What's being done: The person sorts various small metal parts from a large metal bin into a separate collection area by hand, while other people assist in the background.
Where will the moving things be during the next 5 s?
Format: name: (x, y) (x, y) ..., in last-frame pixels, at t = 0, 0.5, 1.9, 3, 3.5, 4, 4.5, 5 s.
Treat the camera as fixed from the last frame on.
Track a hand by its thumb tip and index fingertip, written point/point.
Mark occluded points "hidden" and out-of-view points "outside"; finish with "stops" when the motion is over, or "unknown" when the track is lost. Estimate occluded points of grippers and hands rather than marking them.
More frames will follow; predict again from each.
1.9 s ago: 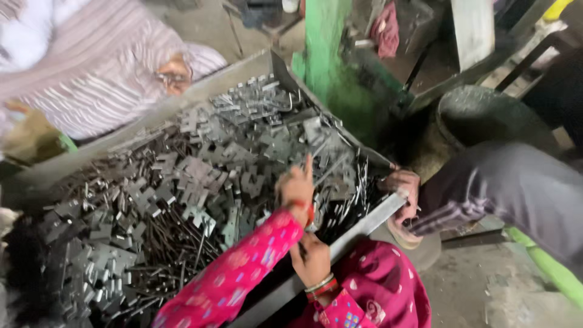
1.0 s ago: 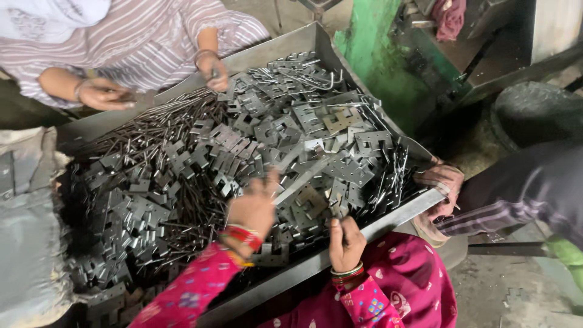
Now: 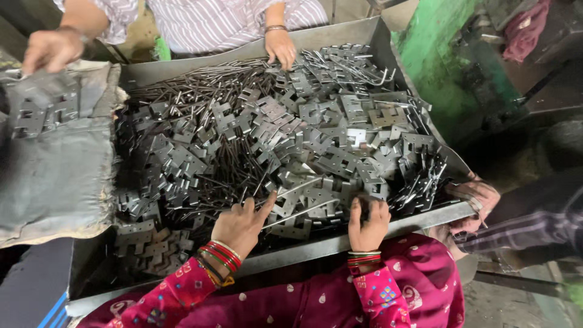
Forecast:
U-shaped metal wire tool: (293, 202) (273, 204) (171, 222) (149, 189) (161, 187) (171, 207) (180, 225) (293, 182)
left hand: (251, 220)/(273, 192) (278, 221)/(289, 216) (42, 256)/(44, 257) (66, 252)/(64, 256) (67, 252)/(60, 254) (72, 252)/(65, 258) (75, 254)/(68, 259) (112, 258)/(99, 254)
right hand: (355, 202)/(361, 200) (333, 222)/(335, 218) (226, 192)/(201, 191) (207, 177)/(184, 165) (237, 193)/(214, 160) (164, 186)/(142, 172) (251, 209)/(228, 191) (324, 203)/(342, 181)

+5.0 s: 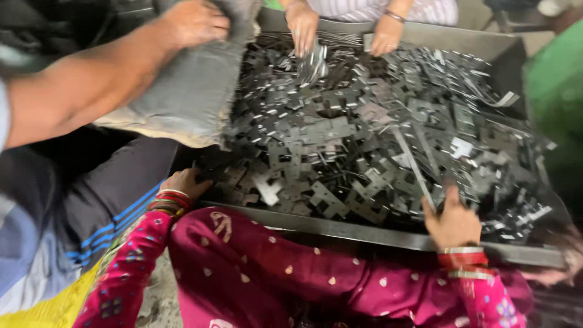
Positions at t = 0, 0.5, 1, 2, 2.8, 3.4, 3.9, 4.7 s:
U-shaped metal wire tool: (421, 169) (447, 160) stops
steel hinge leaf: hidden (392, 166) (429, 180) (400, 163) (356, 188) (199, 59) (181, 80) (181, 80)
steel hinge leaf: hidden hidden hidden (307, 149) (324, 163) (214, 61) (194, 84) (194, 84)
steel hinge leaf: hidden hidden hidden hidden hidden (415, 170) (403, 171) (390, 179)
left hand: (213, 180)/(200, 173) (288, 172)/(286, 159) (323, 194)/(333, 184) (301, 148)/(304, 138) (327, 167)/(323, 156) (205, 90)/(203, 76) (293, 121)/(287, 114) (307, 144)/(300, 141)
right hand: (424, 199)/(450, 186) (376, 176)/(396, 167) (457, 173)/(455, 170) (385, 162)/(392, 160) (367, 174)/(356, 169) (409, 177)/(432, 175) (401, 180)/(413, 179) (416, 176)/(408, 166)

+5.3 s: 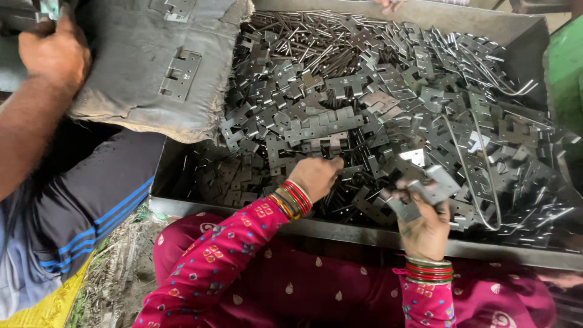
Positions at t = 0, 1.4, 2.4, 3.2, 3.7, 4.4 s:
steel hinge leaf: (423, 191) (395, 183) (139, 67) stops
steel hinge leaf: (334, 166) (347, 141) (153, 71) stops
steel hinge leaf: hidden hidden (414, 183) (340, 180) (385, 175) (386, 178)
tarnished steel hinge leaf: hidden hidden (306, 146) (315, 135) (305, 114) (335, 131)
left hand: (333, 175)/(336, 167) (333, 160)/(337, 138) (314, 147)/(304, 146) (321, 134)/(317, 137) (299, 116)/(297, 101) (323, 144)/(329, 132)
right hand: (415, 196)/(422, 183) (374, 184)/(377, 173) (403, 182)/(410, 180) (342, 189)/(345, 177) (389, 172)/(389, 169) (376, 181)/(387, 170)

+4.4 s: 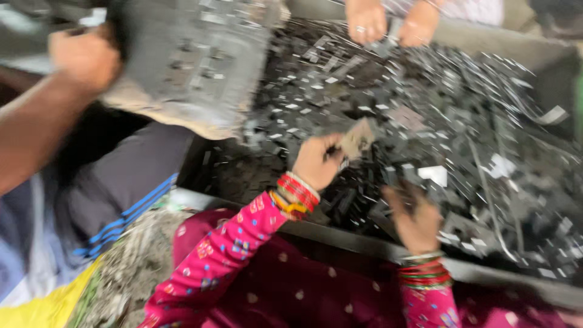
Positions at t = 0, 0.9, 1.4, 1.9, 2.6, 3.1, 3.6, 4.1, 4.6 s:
steel hinge leaf: (401, 190) (144, 59) stops
tarnished steel hinge leaf: (355, 140) (158, 62) stops
steel hinge leaf: hidden (436, 203) (424, 213) (388, 187) (379, 186) (111, 24) (113, 33) (116, 42) (120, 51)
steel hinge leaf: hidden hidden hidden (350, 157) (366, 173) (125, 17) (127, 30) (130, 42) (133, 55)
steel hinge leaf: hidden hidden hidden hidden hidden (425, 202) (405, 204) (455, 220) (364, 195)
left hand: (342, 151)/(348, 141) (309, 109)/(303, 101) (312, 176)/(313, 162) (337, 159)/(342, 157) (358, 192)/(359, 176) (122, 31)/(121, 31) (284, 75)/(274, 71) (325, 141)/(327, 131) (326, 142)/(328, 130)
right hand: (391, 192)/(401, 181) (432, 198)/(442, 200) (426, 202)/(424, 192) (378, 193)/(388, 180) (379, 192)/(369, 180) (408, 214)/(417, 200) (405, 212)/(410, 198) (493, 197)/(454, 191) (358, 201)/(368, 195)

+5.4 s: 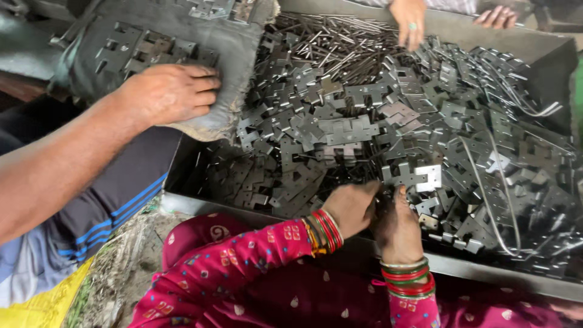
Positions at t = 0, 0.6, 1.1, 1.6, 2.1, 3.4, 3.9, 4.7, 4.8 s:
steel hinge leaf: (386, 202) (272, 65) (231, 68) (193, 71) (193, 71) hidden hidden hidden hidden
steel hinge leaf: (374, 194) (283, 60) (243, 68) (208, 76) (208, 76) hidden hidden hidden hidden
steel hinge leaf: hidden (372, 212) (371, 209) (449, 227) (413, 199) (394, 210) (358, 168) (192, 70) (192, 70)
steel hinge leaf: hidden hidden hidden (326, 118) (343, 134) (371, 175) (368, 159) (206, 76) (206, 76)
steel hinge leaf: hidden hidden hidden hidden hidden hidden (437, 173) (428, 200) (436, 204)
left hand: (375, 204)/(374, 183) (266, 82)/(268, 60) (242, 69)/(222, 41) (331, 140)/(336, 126) (349, 140)/(344, 128) (381, 183)/(366, 162) (354, 172)/(357, 149) (293, 101)/(283, 91) (315, 122)/(308, 114)
right hand: (381, 204)/(386, 189) (366, 221)/(381, 205) (365, 219)/(379, 206) (475, 218)/(455, 212) (404, 197)/(401, 192) (411, 201)/(395, 187) (422, 173)/(441, 171) (434, 202)/(434, 198) (443, 204)/(442, 203)

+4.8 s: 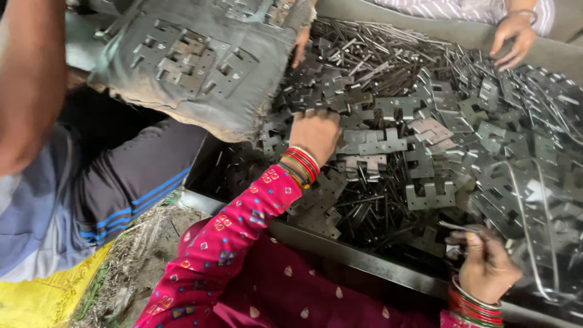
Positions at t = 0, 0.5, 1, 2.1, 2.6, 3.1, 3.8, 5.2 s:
steel hinge leaf: (461, 229) (581, 273) (399, 196) (431, 219) (409, 224) (415, 203) hidden hidden
steel hinge leaf: hidden (368, 129) (367, 128) (417, 216) (403, 183) (403, 198) hidden hidden
steel hinge leaf: hidden hidden hidden hidden hidden hidden (459, 205) (415, 189)
left hand: (339, 131)/(334, 122) (363, 149)/(377, 134) (359, 136)/(366, 126) (412, 235)/(418, 211) (391, 185)/(399, 175) (393, 211)/(403, 197) (232, 22)/(230, 15) (356, 149)/(354, 135)
right hand: (469, 230)/(467, 228) (570, 283)/(568, 266) (391, 193)/(401, 195) (441, 212)/(415, 208) (419, 213)/(408, 203) (424, 206)/(415, 194) (428, 207)/(466, 206) (406, 194)/(422, 193)

